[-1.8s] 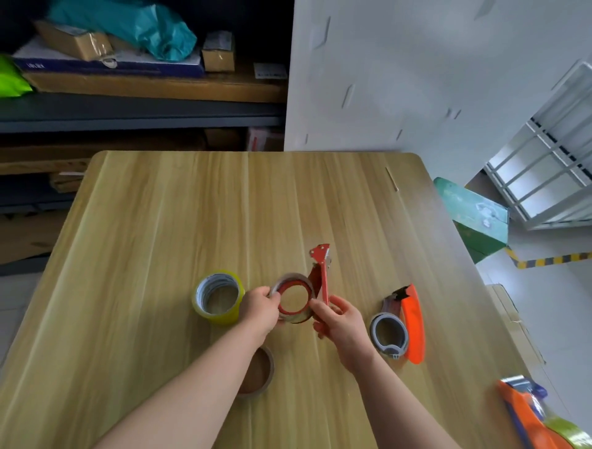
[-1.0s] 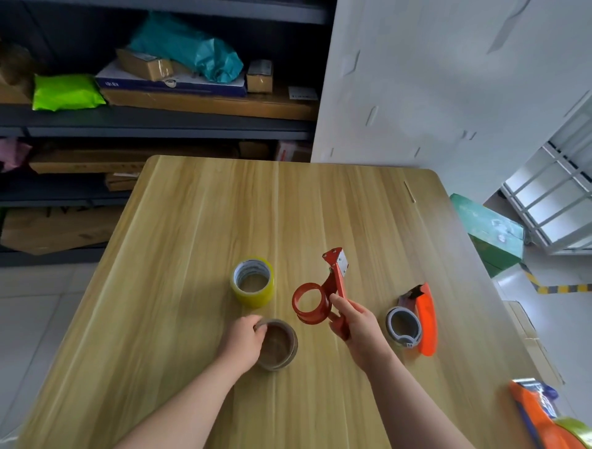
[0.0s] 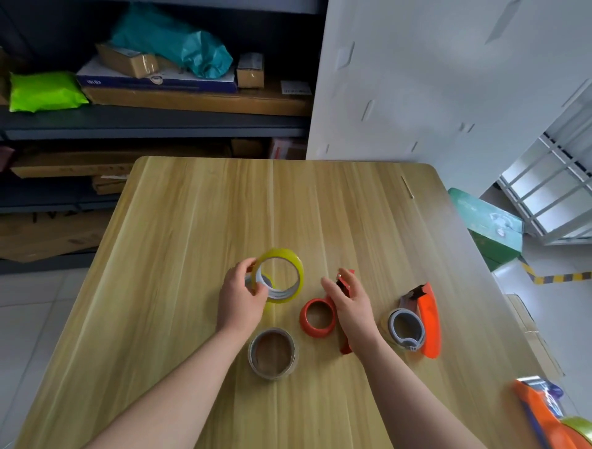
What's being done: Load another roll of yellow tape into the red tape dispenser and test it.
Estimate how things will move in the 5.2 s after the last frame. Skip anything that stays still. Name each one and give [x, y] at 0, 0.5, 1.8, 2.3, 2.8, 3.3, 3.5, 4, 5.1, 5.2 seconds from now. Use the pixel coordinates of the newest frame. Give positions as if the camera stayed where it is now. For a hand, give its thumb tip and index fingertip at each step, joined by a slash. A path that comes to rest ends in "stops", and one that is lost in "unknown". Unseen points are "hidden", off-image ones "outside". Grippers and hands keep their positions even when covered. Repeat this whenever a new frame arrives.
red tape dispenser: [331, 312] [334, 326] [334, 326] [334, 326] [339, 304] [351, 279] [357, 275] [367, 268] [370, 311] [356, 318]
yellow tape roll: [278, 275] [318, 280] [322, 290] [303, 293] [303, 291] [326, 297] [331, 296] [342, 286] [377, 343] [365, 353]
left hand: [261, 282]/[253, 260] [301, 280]/[298, 259] [311, 267]/[301, 271] [287, 280]/[283, 259] [284, 285]/[279, 269] [317, 284]/[302, 269] [315, 278]/[311, 269] [314, 270]/[317, 272] [270, 197]/[276, 199] [278, 190]/[280, 201]
right hand: [323, 278]/[338, 267] [331, 286]/[322, 274] [334, 279]/[327, 263] [329, 282]/[327, 271] [352, 317]/[344, 327] [354, 281]/[342, 290] [349, 286]/[349, 282] [368, 275]/[348, 283] [385, 307]/[367, 317] [369, 327]/[356, 320]

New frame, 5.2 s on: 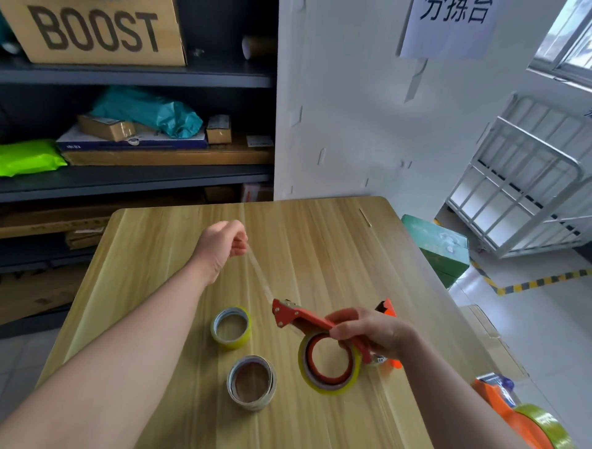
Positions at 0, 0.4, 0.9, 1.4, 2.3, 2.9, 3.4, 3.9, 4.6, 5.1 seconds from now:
red tape dispenser: [316, 329] [313, 337] [307, 334] [308, 334] [327, 302] [338, 282] [336, 274] [320, 264] [307, 267] [345, 292]
yellow tape roll: [329, 361] [312, 368] [307, 367] [310, 372] hidden hidden hidden hidden [320, 292] [357, 316]
left hand: [244, 228]/[246, 237] [247, 241]/[260, 222] [250, 226]/[258, 218] [253, 204]/[254, 197] [317, 280]/[318, 283] [326, 316]/[331, 317] [337, 302]/[309, 283] [322, 303]/[308, 297] [303, 294]/[294, 308] [322, 336]/[318, 314]
right hand: [328, 335]/[321, 334] [314, 370]/[319, 347] [301, 364]/[310, 342] [301, 363]/[313, 344] [347, 285]/[321, 305] [358, 268]/[325, 288] [355, 271]/[322, 284] [336, 269]/[306, 280] [322, 291]/[324, 297] [359, 300]/[361, 308]

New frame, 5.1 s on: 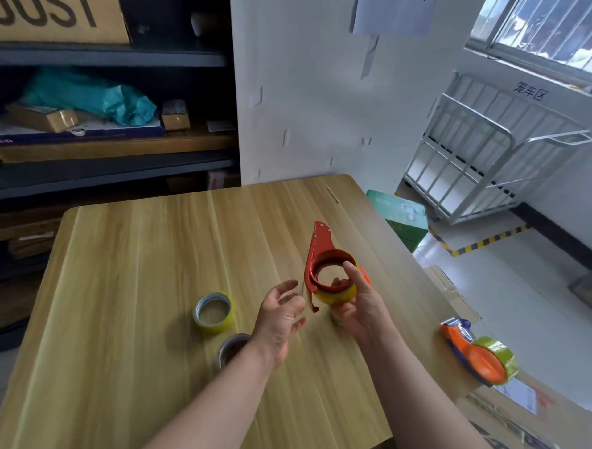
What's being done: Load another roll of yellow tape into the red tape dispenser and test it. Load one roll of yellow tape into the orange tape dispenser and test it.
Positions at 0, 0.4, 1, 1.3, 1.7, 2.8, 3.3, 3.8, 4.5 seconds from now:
red tape dispenser: [324, 259] [361, 270] [428, 311] [450, 325] [452, 347] [431, 353] [430, 354] [430, 352] [434, 349]
yellow tape roll: [336, 280] [379, 293] [465, 330] [489, 340] [488, 348] [458, 363] stops
left hand: [306, 302]/[300, 284] [344, 310]/[343, 306] [428, 352]/[428, 349] [461, 377]/[456, 373] [467, 402]/[462, 403] [462, 404]/[459, 406] [457, 406]/[458, 404] [451, 408]/[460, 404] [390, 348]/[394, 345]
right hand: [337, 265]/[339, 272] [382, 279]/[376, 286] [469, 316]/[458, 322] [491, 323]/[478, 331] [475, 336]/[480, 337] [446, 361]/[454, 357] [444, 362]/[455, 361] [444, 364]/[454, 362] [428, 322]/[426, 310]

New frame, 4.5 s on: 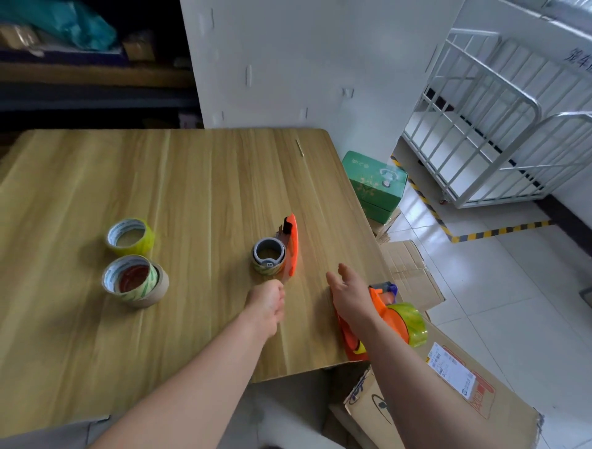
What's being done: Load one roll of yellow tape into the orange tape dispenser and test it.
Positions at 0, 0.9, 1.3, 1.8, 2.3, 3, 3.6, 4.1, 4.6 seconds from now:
orange and grey tape dispenser: [287, 245] [278, 238] [264, 204] [213, 179] [182, 171] [185, 179] [171, 181] [201, 201] [189, 206]
nearly empty green-printed tape roll: [268, 256] [264, 253] [240, 213] [184, 191] [159, 191] [153, 197] [143, 203] [132, 257] [135, 267]
left hand: [282, 290]/[288, 288] [267, 262]/[261, 237] [228, 218]/[223, 202] [185, 198]/[176, 178] [168, 200]/[144, 180] [147, 190]/[140, 181] [149, 211]/[136, 186] [131, 263]/[123, 230] [132, 258]/[119, 238]
right hand: [328, 270]/[339, 261] [276, 260]/[274, 261] [253, 225]/[250, 222] [200, 205]/[204, 197] [168, 192]/[183, 191] [175, 199]/[183, 200] [162, 205]/[174, 200] [194, 215]/[195, 220] [187, 221]/[181, 224]

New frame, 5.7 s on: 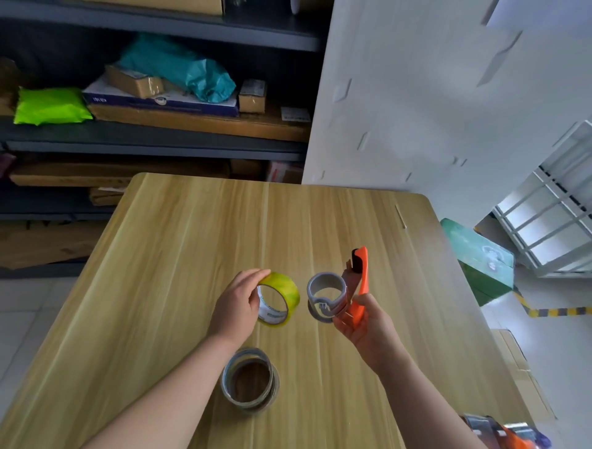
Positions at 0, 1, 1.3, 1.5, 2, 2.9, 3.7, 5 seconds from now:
orange and grey tape dispenser: [350, 286] [364, 287] [344, 294] [343, 297] [360, 296] [362, 290] [353, 302] [367, 315]
yellow tape roll: [276, 298] [289, 311] [306, 322] [310, 324] [327, 331] [347, 337] [371, 364] [411, 384]
left hand: [253, 290]/[268, 269] [266, 298]/[276, 297] [274, 297]/[279, 310] [275, 304]/[279, 311] [299, 290]/[289, 318] [329, 304]/[322, 304] [330, 314]/[353, 300] [291, 256]/[289, 255]
right hand: [349, 299]/[339, 297] [358, 302]/[349, 300] [334, 316]/[330, 314] [337, 323]/[336, 315] [351, 335]/[344, 312] [355, 307]/[348, 304] [361, 305]/[351, 321] [391, 317]/[371, 337]

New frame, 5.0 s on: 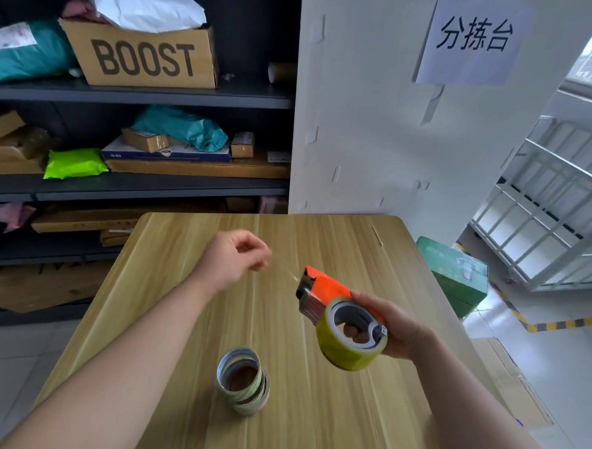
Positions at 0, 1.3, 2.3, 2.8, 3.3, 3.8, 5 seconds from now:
orange and grey tape dispenser: [329, 300] [319, 332] [322, 332] [338, 302] [347, 277] [346, 275] [324, 304]
yellow tape roll: [352, 334] [317, 362] hidden hidden hidden hidden [341, 331]
left hand: [266, 256]/[265, 255] [289, 228]/[305, 216] [294, 206]/[298, 182] [347, 261]/[346, 244] [343, 328]/[344, 315] [342, 306]/[326, 292] [328, 322]/[312, 342]
right hand: [346, 297]/[335, 319] [309, 355]/[318, 346] [310, 349]/[316, 340] [337, 310]/[327, 308] [352, 291]/[327, 289] [353, 285]/[326, 281] [346, 318]/[340, 325]

